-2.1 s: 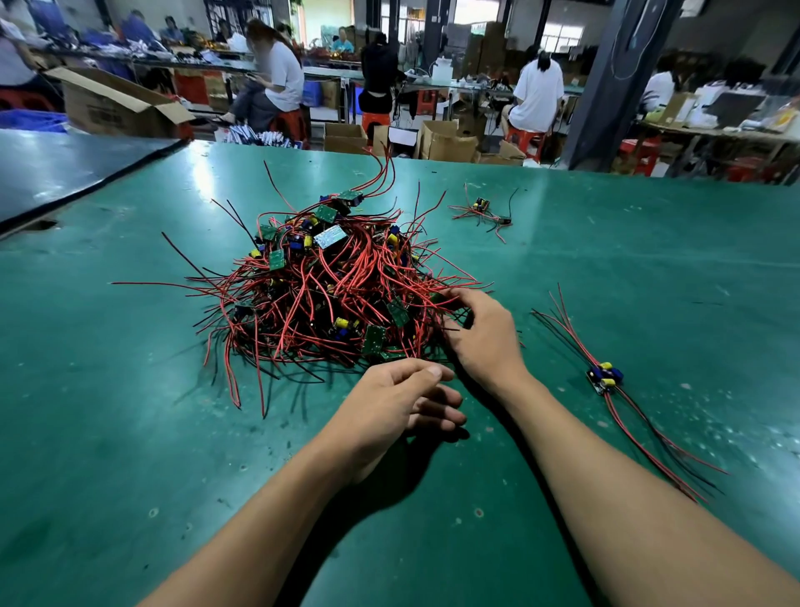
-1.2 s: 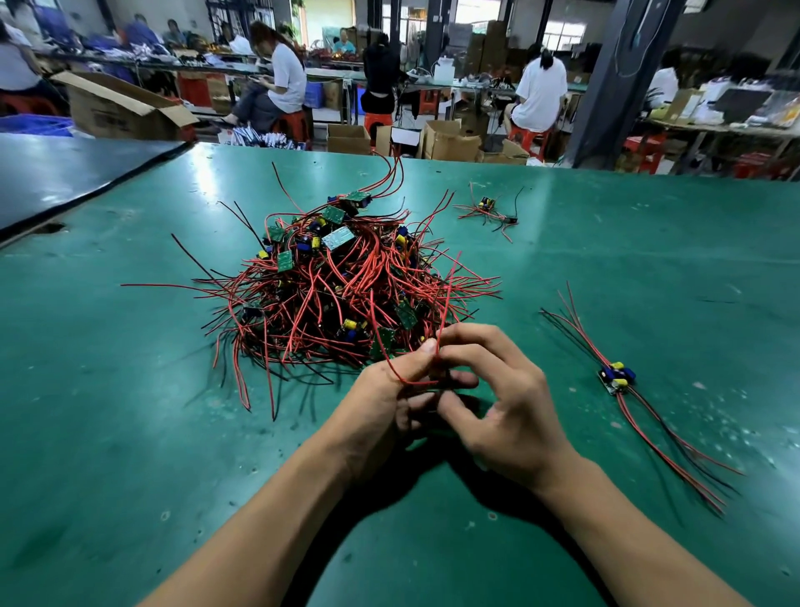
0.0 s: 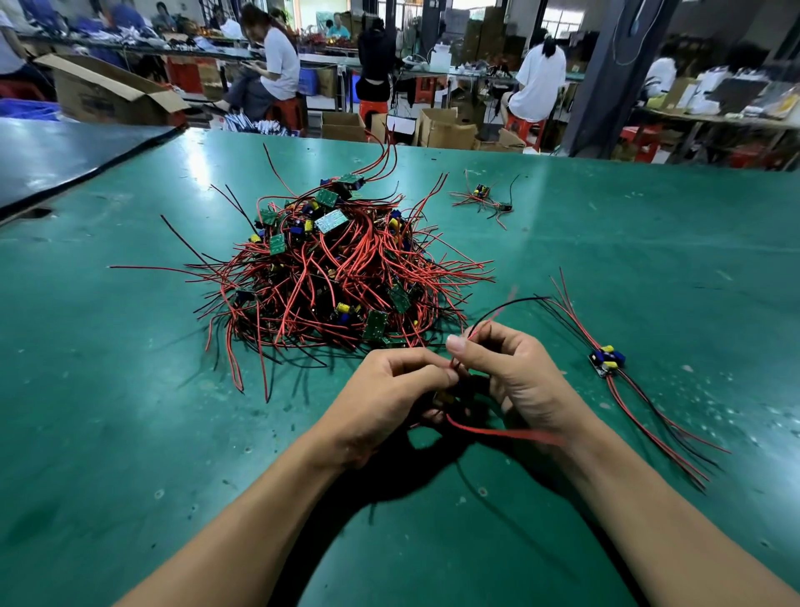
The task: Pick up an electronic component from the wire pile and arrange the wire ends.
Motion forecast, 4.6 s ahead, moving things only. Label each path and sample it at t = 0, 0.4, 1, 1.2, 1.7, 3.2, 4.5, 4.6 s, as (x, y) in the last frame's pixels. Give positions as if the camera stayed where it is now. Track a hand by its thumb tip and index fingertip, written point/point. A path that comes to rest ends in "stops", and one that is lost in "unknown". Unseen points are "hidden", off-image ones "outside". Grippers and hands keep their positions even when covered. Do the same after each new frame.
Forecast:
small circuit board with red and black wires: (445, 398) (449, 385) (441, 389) (445, 383) (444, 404) (438, 411) (424, 422) (425, 422)
left hand: (455, 379)/(464, 382) (456, 371)/(470, 369) (452, 355)/(460, 368) (450, 355)/(464, 362) (458, 377)/(468, 393) (464, 380)/(473, 388) (457, 366)/(462, 379) (458, 368)/(461, 380)
right hand: (448, 345)/(459, 350) (463, 321)/(471, 339) (491, 311)/(488, 313) (443, 340)/(423, 339) (439, 341)/(417, 359) (492, 297)/(476, 321) (491, 297)/(473, 327) (495, 298)/(474, 336)

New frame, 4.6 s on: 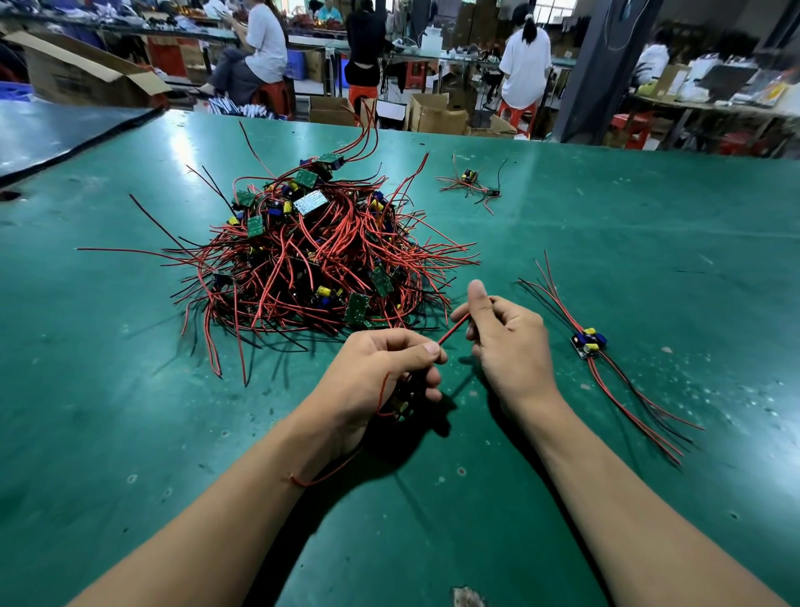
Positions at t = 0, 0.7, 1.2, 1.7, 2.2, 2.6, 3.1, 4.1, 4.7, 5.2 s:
small circuit board with red and black wires: (405, 404) (397, 405) (400, 403) (401, 399) (405, 391) (408, 351) (417, 328) (433, 348) (430, 374) (427, 369)
left hand: (438, 350)/(441, 362) (431, 350)/(436, 360) (433, 347)/(437, 361) (437, 350)/(445, 361) (438, 345)/(445, 353) (409, 301)/(416, 302) (386, 284)/(386, 291) (431, 328)/(437, 331) (440, 359)/(446, 360) (430, 345)/(439, 355)
right hand: (476, 279)/(456, 318) (440, 306)/(421, 308) (464, 294)/(450, 293) (478, 280)/(452, 294) (497, 269)/(449, 289) (413, 373)/(410, 357) (418, 323)/(432, 340) (429, 328)/(426, 322) (452, 298)/(448, 323) (451, 298)/(459, 324)

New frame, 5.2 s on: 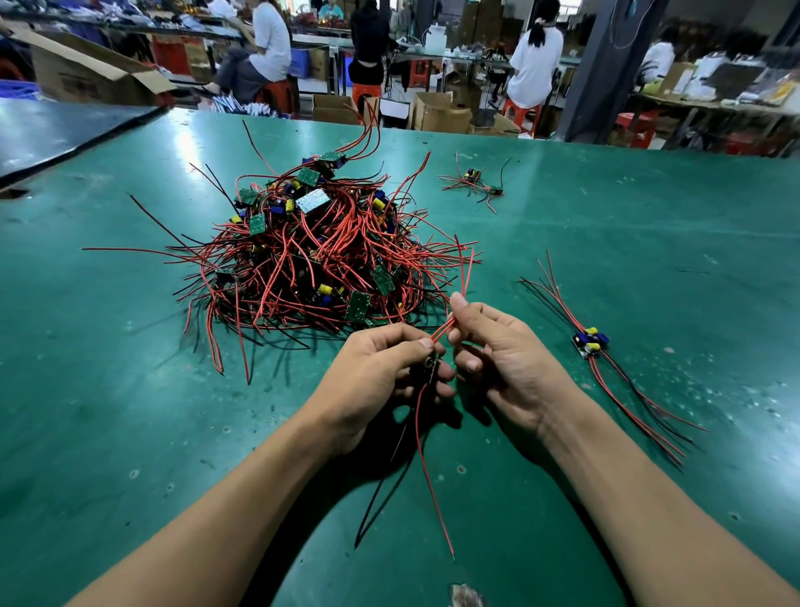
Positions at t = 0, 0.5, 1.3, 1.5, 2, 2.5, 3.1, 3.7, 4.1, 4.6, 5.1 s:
small circuit board with red and black wires: (426, 368) (429, 388) (425, 376) (428, 377) (412, 371) (419, 381) (407, 381) (403, 387) (405, 387) (407, 388) (421, 396)
left hand: (429, 344)/(438, 354) (442, 363)/(440, 361) (437, 345)/(447, 356) (439, 349)/(450, 356) (427, 338)/(438, 355) (439, 349)/(449, 362) (425, 338)/(435, 361) (439, 343)/(439, 361) (436, 344)/(439, 363) (436, 341)/(439, 359) (450, 356)/(454, 379)
right hand: (451, 297)/(459, 324) (461, 296)/(463, 300) (433, 322)/(432, 329) (431, 319)/(430, 331) (422, 325)/(416, 330) (474, 284)/(468, 298) (444, 303)/(427, 310) (476, 281)/(462, 297) (478, 281)/(460, 306) (437, 305)/(424, 322) (490, 284)/(497, 315)

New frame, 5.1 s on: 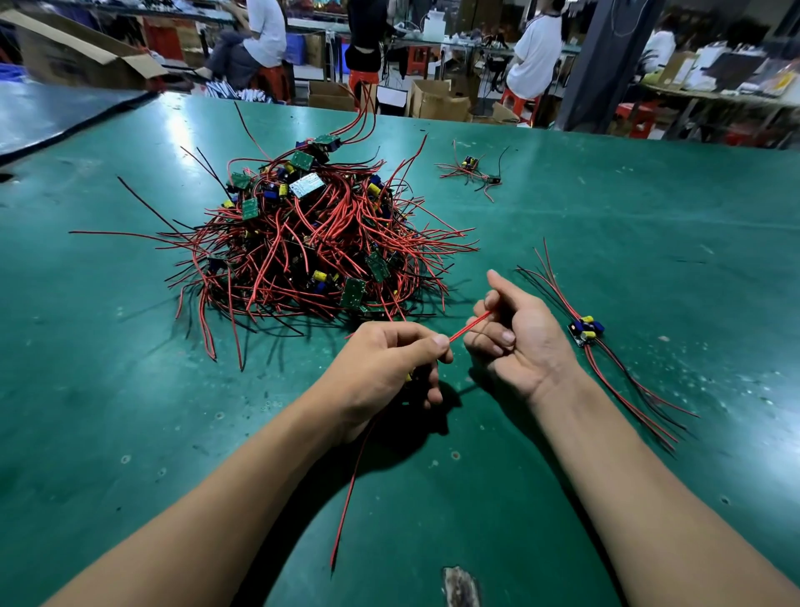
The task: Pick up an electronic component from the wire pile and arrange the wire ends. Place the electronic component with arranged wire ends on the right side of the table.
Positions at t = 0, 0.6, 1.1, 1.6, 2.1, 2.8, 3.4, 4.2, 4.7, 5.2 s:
small circuit board with red and black wires: (415, 379) (426, 376) (427, 353) (448, 344) (529, 324) (555, 325) stops
small circuit board with red and black wires: (352, 293) (352, 293) (352, 293) (352, 293) (352, 293) (384, 304) (426, 327) (479, 277) (443, 320) (431, 336)
left hand: (445, 341)/(449, 363) (432, 347)/(450, 349) (399, 287)/(437, 320) (391, 277)/(438, 298) (399, 306)/(392, 315) (392, 305)/(374, 290) (435, 339)/(423, 310) (371, 290)/(338, 234) (435, 312)/(440, 324) (440, 323)/(449, 323)
right hand: (486, 270)/(492, 300) (522, 246)/(471, 283) (498, 254)/(476, 298) (442, 331)/(446, 320) (460, 318)/(462, 312) (459, 322)/(465, 317) (441, 281)/(427, 289) (494, 261)/(495, 263) (449, 281)/(444, 285) (428, 298)/(432, 298)

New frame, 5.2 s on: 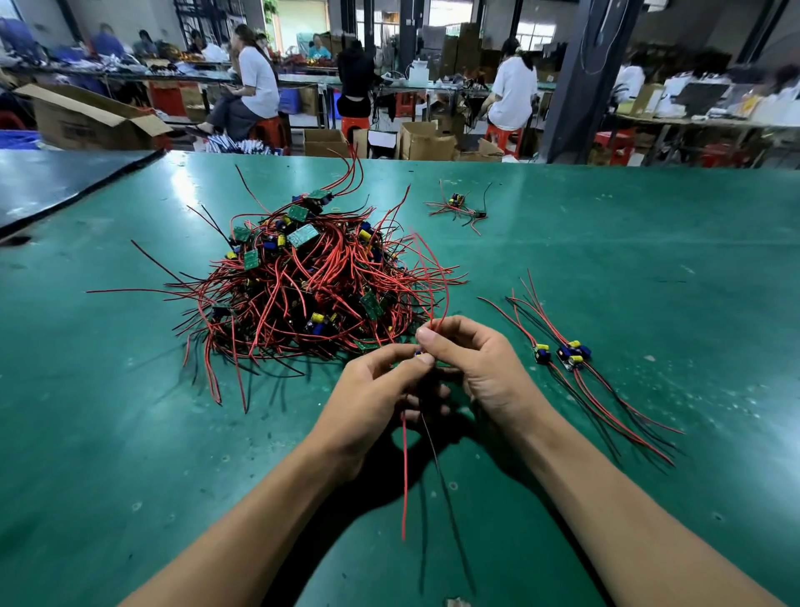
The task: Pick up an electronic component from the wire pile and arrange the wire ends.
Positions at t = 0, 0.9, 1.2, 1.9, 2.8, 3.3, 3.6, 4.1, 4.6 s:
small circuit board with red and black wires: (421, 372) (402, 397) (402, 394) (395, 398) (407, 391) (400, 403) (407, 404) (415, 408) (401, 342)
left hand: (430, 359)/(438, 357) (425, 367)/(437, 379) (425, 356)/(435, 373) (427, 361)/(430, 375) (439, 365)/(437, 384) (422, 364)/(437, 380) (425, 368)/(435, 384) (436, 378)/(443, 393) (387, 308)/(394, 316)
right hand: (416, 336)/(420, 336) (411, 350)/(400, 356) (425, 322)/(426, 343) (412, 340)/(400, 345) (490, 286)/(486, 321) (406, 334)/(397, 353) (433, 319)/(413, 345) (481, 299)/(464, 306) (389, 373)/(405, 374)

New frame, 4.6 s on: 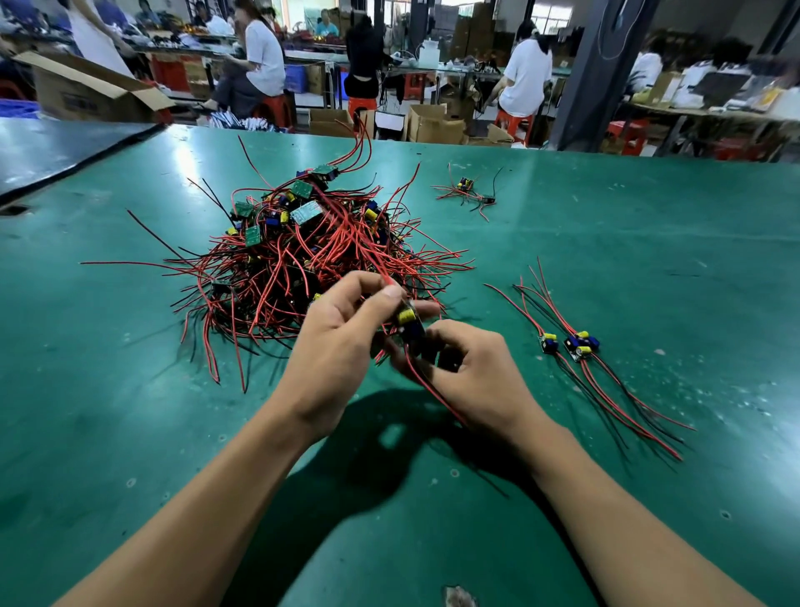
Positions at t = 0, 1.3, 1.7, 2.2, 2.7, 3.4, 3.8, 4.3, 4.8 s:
small circuit board with red and black wires: (409, 325) (438, 343) (436, 352) (428, 381) (415, 387) (425, 400) (409, 392) stops
left hand: (395, 289)/(402, 298) (436, 351)/(430, 335) (437, 363)/(435, 342) (437, 359)/(444, 360) (428, 354)/(445, 361) (448, 370)/(454, 384) (427, 360)/(441, 373) (436, 367)/(437, 381) (437, 365)/(438, 385)
right hand: (394, 358)/(410, 359) (432, 308)/(422, 318) (426, 323)/(424, 332) (431, 326)/(424, 327) (421, 340)/(429, 334) (479, 287)/(456, 312) (413, 328)/(406, 353) (474, 296)/(453, 314) (413, 326)/(396, 353)

